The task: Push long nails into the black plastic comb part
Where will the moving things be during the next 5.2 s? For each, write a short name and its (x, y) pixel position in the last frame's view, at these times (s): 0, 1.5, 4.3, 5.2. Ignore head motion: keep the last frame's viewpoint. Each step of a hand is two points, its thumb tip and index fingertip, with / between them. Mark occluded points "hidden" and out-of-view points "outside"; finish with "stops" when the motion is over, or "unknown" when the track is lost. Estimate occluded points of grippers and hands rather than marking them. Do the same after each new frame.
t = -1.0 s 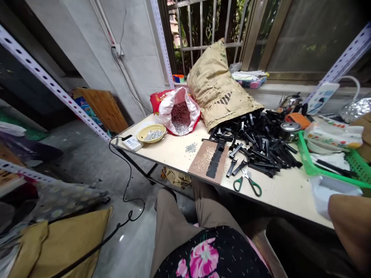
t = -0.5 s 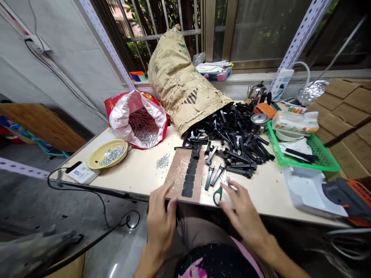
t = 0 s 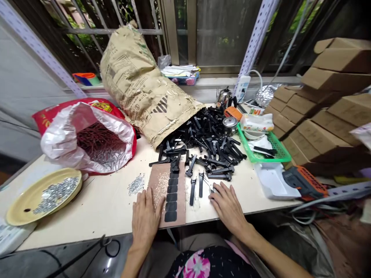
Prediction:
green-handled scissors: (213, 189) (234, 186) stops
bunch of black plastic comb parts: hidden hidden (169, 195) (142, 190)
left hand: (162, 199)/(149, 187) (189, 150)/(187, 143) (170, 195)/(169, 192) (150, 189)/(156, 182)
right hand: (214, 200)/(211, 199) (203, 160)/(201, 150) (232, 132)/(233, 128) (207, 148)/(211, 145)

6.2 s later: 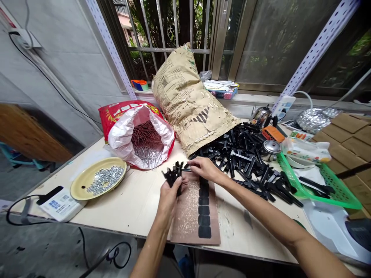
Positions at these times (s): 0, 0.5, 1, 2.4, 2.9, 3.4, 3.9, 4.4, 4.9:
bunch of black plastic comb parts: (174, 175) (159, 182) (166, 177) hidden hidden (131, 197) (128, 195) (129, 189) (142, 184)
left hand: (185, 178)/(184, 175) (168, 180)/(167, 172) (176, 172)/(173, 169) unknown
right hand: (190, 169)/(188, 169) (184, 167)/(180, 167) (181, 179)/(179, 177) unknown

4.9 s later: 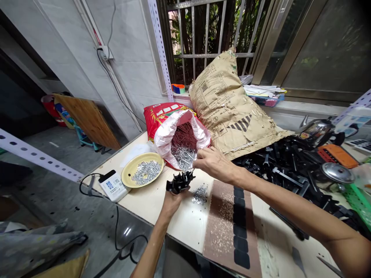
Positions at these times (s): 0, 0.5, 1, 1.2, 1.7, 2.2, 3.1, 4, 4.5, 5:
bunch of black plastic comb parts: (180, 182) (170, 180) (170, 174) (178, 173) (183, 170) (186, 170) (165, 169) (170, 167) (173, 169) (179, 166)
long nail: hidden hidden (197, 143) (193, 146) (202, 145) (198, 155) hidden hidden hidden hidden
left hand: (190, 187)/(187, 181) (185, 181)/(182, 175) (185, 179)/(182, 175) (193, 178)/(189, 175) (196, 175)/(191, 169) (199, 175)/(195, 168) (180, 174)/(177, 172) (185, 172)/(181, 170) (185, 173)/(182, 169) (189, 172)/(185, 168)
right hand: (196, 165)/(197, 168) (194, 151)/(193, 153) (193, 145)/(192, 137) (198, 141)/(197, 132) (206, 138)/(202, 126) (201, 149)/(200, 143) (193, 147)/(190, 148) (194, 147)/(193, 148) (195, 152)/(192, 154) (189, 142)/(187, 143)

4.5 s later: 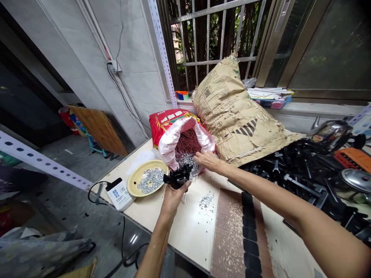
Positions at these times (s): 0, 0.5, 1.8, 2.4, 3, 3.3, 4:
bunch of black plastic comb parts: (178, 177) (184, 173) (178, 172) (188, 169) (191, 164) (201, 154) (203, 152)
long nail: hidden hidden (190, 147) (194, 161) hidden hidden hidden
left hand: (191, 181)/(188, 177) (195, 180)/(191, 176) (188, 177)/(184, 173) (191, 176)/(188, 168) (201, 166)/(198, 162) (202, 158)/(197, 151) (215, 162)/(209, 156)
right hand: (201, 159)/(198, 161) (194, 150)/(193, 151) (200, 150)/(199, 151) (201, 159)/(199, 159) (205, 156)/(198, 155) (207, 155)/(202, 147) (211, 152)/(205, 145)

